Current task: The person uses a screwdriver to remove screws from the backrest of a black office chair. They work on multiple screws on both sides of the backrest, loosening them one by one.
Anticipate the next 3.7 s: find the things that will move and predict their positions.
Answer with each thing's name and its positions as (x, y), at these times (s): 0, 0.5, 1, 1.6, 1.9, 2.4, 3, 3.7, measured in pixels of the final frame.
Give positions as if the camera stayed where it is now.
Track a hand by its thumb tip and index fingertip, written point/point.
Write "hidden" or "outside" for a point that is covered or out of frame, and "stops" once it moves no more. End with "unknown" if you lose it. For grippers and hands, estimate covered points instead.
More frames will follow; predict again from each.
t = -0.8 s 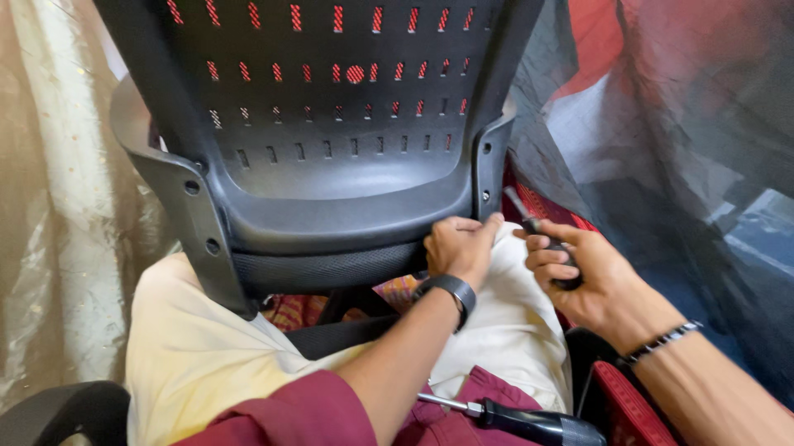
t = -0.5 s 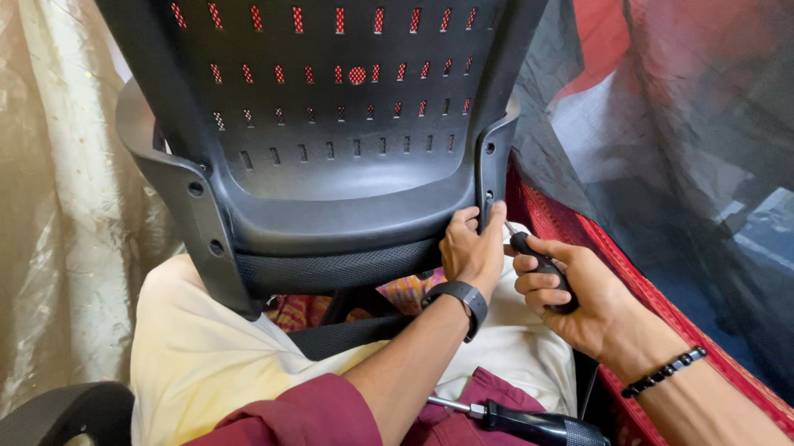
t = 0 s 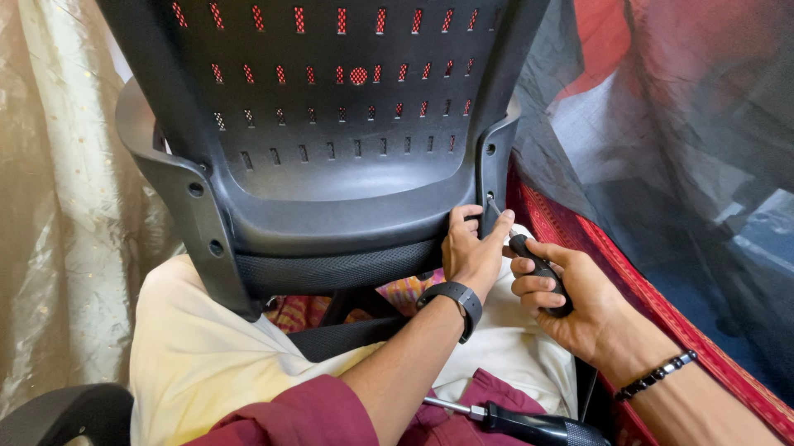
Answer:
left hand: (509, 213)/(478, 211) (520, 218)/(510, 230) (513, 210)/(513, 224) (512, 205)/(520, 222) (515, 201)/(522, 218) (512, 206)/(519, 226) stops
right hand: (534, 242)/(531, 258) (518, 251)/(518, 260) (535, 240)/(527, 253) stops

